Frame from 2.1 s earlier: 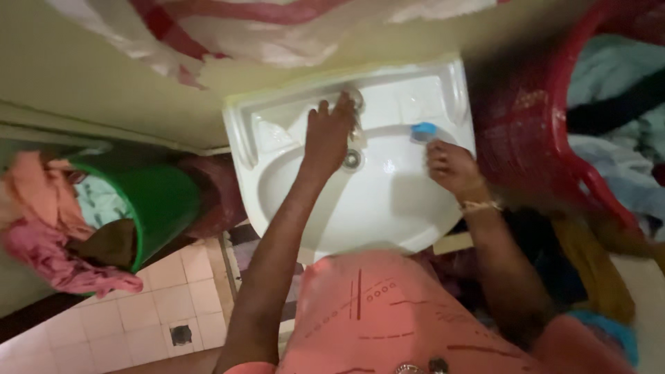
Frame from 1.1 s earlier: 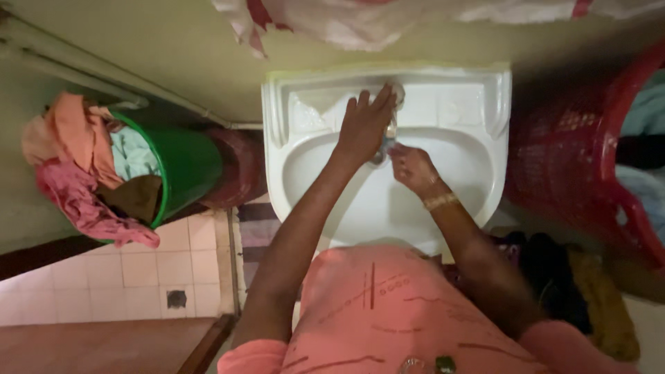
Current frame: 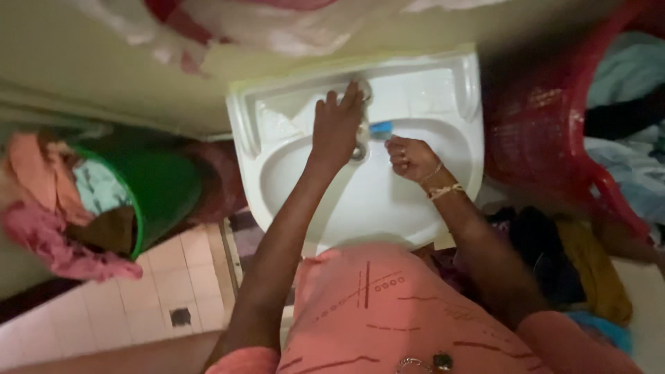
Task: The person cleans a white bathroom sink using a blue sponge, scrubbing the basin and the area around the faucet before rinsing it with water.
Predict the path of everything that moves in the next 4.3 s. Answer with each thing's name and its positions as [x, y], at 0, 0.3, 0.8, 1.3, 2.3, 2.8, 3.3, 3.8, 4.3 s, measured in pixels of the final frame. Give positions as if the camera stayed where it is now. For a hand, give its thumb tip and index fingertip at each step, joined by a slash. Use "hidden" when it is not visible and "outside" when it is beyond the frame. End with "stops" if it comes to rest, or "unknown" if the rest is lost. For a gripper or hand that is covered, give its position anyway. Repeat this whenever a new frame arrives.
small blue scrub brush: [381, 130] [401, 129] [435, 134] [440, 137] [379, 129] [355, 132] [322, 135] [395, 131] [450, 101]
left hand: [348, 124]/[356, 93] [347, 125]/[358, 93] [349, 122]/[357, 94] [346, 120]/[356, 94] [350, 121]/[357, 92] [322, 167]/[323, 140] [316, 197]/[309, 168] [321, 189]/[316, 162] [349, 126]/[356, 90]
right hand: [399, 136]/[401, 142] [412, 139]/[410, 144] [449, 144]/[447, 148] [456, 151]/[453, 152] [391, 137]/[388, 146] [373, 138]/[372, 145] [340, 136]/[338, 145] [406, 142]/[400, 153] [452, 115]/[453, 121]

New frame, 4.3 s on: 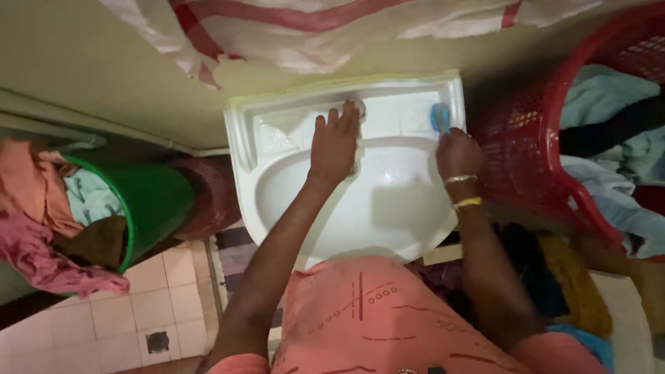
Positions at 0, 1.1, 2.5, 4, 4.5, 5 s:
small blue scrub brush: [441, 119] [440, 129] [417, 114] [440, 111] [400, 96] [385, 133]
left hand: [345, 139]/[353, 105] [346, 133]/[353, 103] [346, 136]/[353, 105] [348, 138]/[355, 107] [348, 139]/[352, 102] [327, 162]/[323, 142]
right hand: [442, 132]/[443, 139] [442, 145]/[444, 149] [426, 131]/[426, 138] [446, 129]/[448, 135] [415, 107]/[414, 104] [397, 146]/[405, 154]

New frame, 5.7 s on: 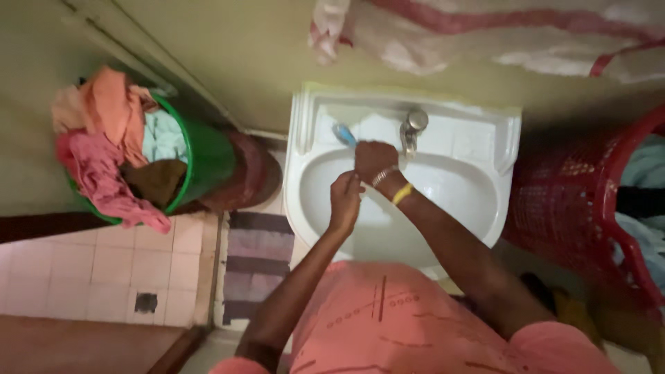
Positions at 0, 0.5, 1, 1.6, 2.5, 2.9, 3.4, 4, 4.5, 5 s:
small blue scrub brush: [346, 136] [357, 141] [363, 134] [396, 135] [397, 124] [376, 129] [340, 121] [331, 133] [394, 121] [381, 145]
left hand: [357, 175]/[365, 173] [357, 162]/[366, 163] [366, 156]/[370, 158] [381, 149]/[378, 156] [385, 150]/[385, 150] [354, 147]/[356, 144] [330, 146]/[331, 143] [331, 152]/[327, 144] [377, 137]/[378, 134] [367, 162]/[367, 161]
right hand: [365, 157]/[370, 155] [370, 163]/[374, 164] [406, 157]/[412, 137] [425, 149]/[418, 114] [419, 153]/[417, 116] [417, 154]/[416, 115] [414, 150]/[416, 115] [411, 153]/[414, 114] [405, 160]/[413, 120] [405, 159]/[413, 118]

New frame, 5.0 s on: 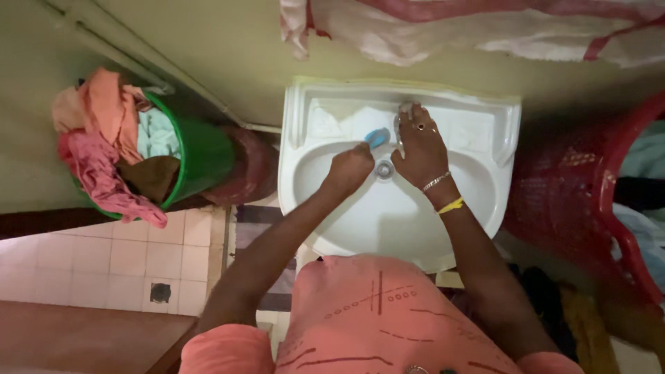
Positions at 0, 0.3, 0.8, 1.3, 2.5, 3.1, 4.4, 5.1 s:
small blue scrub brush: [376, 139] [365, 129] [328, 153] [298, 171] [387, 155] [390, 156] [377, 153] [367, 154]
left hand: [363, 156]/[363, 156] [357, 155]/[360, 154] [338, 158]/[332, 166] [297, 179]/[297, 188] [387, 167]/[380, 174] [389, 153]/[382, 159] [375, 160]/[370, 165] [368, 162]/[361, 168]
right hand: [398, 151]/[403, 109] [398, 149]/[403, 105] [397, 157]/[404, 109] [398, 157]/[405, 107] [428, 139]/[405, 120] [420, 148]/[404, 121] [418, 149]/[404, 121] [416, 153]/[404, 121]

